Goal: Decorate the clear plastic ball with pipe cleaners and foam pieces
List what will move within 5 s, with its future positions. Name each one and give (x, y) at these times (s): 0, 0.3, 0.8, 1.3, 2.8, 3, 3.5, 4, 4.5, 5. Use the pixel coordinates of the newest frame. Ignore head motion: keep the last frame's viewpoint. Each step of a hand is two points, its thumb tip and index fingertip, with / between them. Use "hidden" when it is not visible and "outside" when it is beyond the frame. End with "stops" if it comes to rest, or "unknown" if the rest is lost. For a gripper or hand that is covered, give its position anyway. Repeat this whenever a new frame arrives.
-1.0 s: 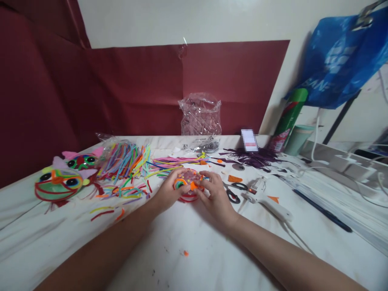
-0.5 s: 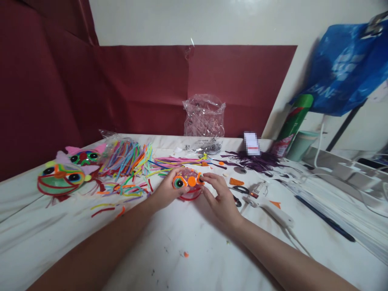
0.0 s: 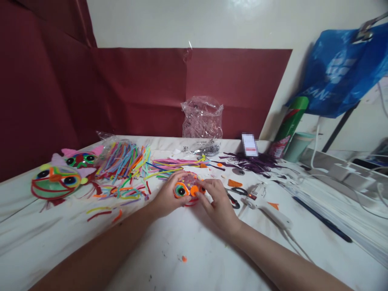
left hand: (190, 196)/(189, 174) (191, 198)/(190, 175) (190, 200)/(190, 177) (191, 202)/(193, 178) (192, 199)/(193, 177) (192, 201)/(191, 174) (197, 206)/(193, 177) (194, 206)/(194, 178) (193, 205)/(192, 176) (190, 206)/(190, 177)
right hand: (199, 193)/(195, 184) (198, 195)/(196, 192) (200, 196)/(199, 198) (202, 194)/(201, 196) (199, 192)/(195, 192) (198, 193)/(193, 191) (201, 191)/(197, 189) (200, 190)/(196, 189) (199, 190)/(195, 187) (201, 191)/(196, 183)

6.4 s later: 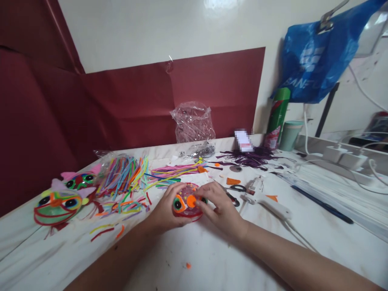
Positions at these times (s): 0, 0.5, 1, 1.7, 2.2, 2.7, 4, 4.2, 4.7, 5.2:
orange foam circle: (192, 201) (191, 201) (191, 201) (179, 186) (193, 201) (194, 202) (185, 194) (185, 194) (188, 195) (194, 201)
left hand: (189, 219)/(186, 186) (193, 219)/(189, 186) (192, 216)/(189, 186) (183, 204)/(178, 182) (191, 215)/(184, 185) (191, 217)/(186, 186) (186, 210)/(179, 181) (186, 209)/(178, 181) (187, 210)/(180, 182) (191, 213)/(185, 185)
right hand: (199, 200)/(193, 197) (196, 204)/(190, 205) (197, 205)/(188, 205) (204, 194)/(198, 192) (199, 196)/(201, 182) (201, 191)/(201, 180) (200, 193)/(198, 187) (197, 196)/(197, 186) (201, 193)/(200, 186) (200, 201)/(194, 199)

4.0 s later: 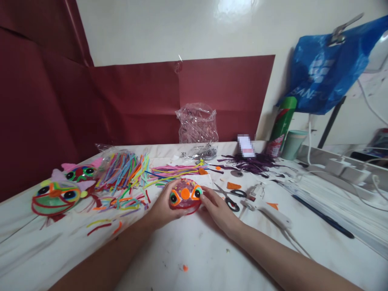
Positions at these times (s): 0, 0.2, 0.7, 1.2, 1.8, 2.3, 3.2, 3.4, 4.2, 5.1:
orange foam circle: (186, 194) (185, 194) (189, 196) (195, 202) (198, 206) (196, 210) (198, 208) (197, 205) (196, 201) (197, 206)
left hand: (186, 210)/(180, 181) (186, 210)/(179, 180) (187, 211)/(182, 182) (191, 214)/(187, 185) (192, 214)/(190, 187) (190, 214)/(188, 186) (196, 216)/(192, 187) (194, 208)/(192, 186) (189, 208)/(188, 182) (186, 206)/(183, 181)
right hand: (201, 195)/(199, 189) (198, 198)/(198, 188) (202, 195)/(201, 187) (201, 203)/(195, 200) (201, 204)/(199, 207) (200, 209)/(198, 212) (201, 206)/(201, 203) (199, 204)/(200, 201) (199, 198)/(200, 198) (199, 207)/(200, 210)

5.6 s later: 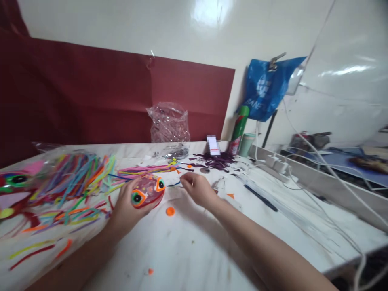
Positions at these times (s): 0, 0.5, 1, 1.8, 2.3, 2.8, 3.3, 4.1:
clear plastic ball with foam eyes: (147, 192) (148, 192) (152, 191) (155, 196) stops
white hot glue gun: (223, 192) (221, 190) (226, 181) (186, 213) (187, 211) stops
left hand: (154, 199)/(142, 178) (152, 199)/(140, 180) (155, 200)/(142, 181) (156, 209)/(151, 183) stops
right hand: (185, 182)/(182, 185) (228, 200)/(224, 196) (232, 195)/(229, 189) (190, 228)/(187, 228) stops

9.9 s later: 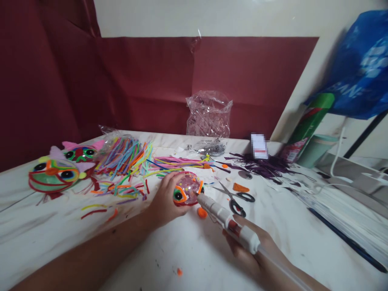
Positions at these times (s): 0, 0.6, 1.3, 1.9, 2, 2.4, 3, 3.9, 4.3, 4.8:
right hand: (224, 232)/(229, 241) (226, 234)/(230, 242) (230, 237)/(226, 240) (229, 236)/(234, 248) (229, 235)/(233, 247) (229, 236)/(231, 247) (224, 232)/(225, 237) (223, 235)/(223, 239) (227, 233)/(227, 243) (229, 236)/(229, 244)

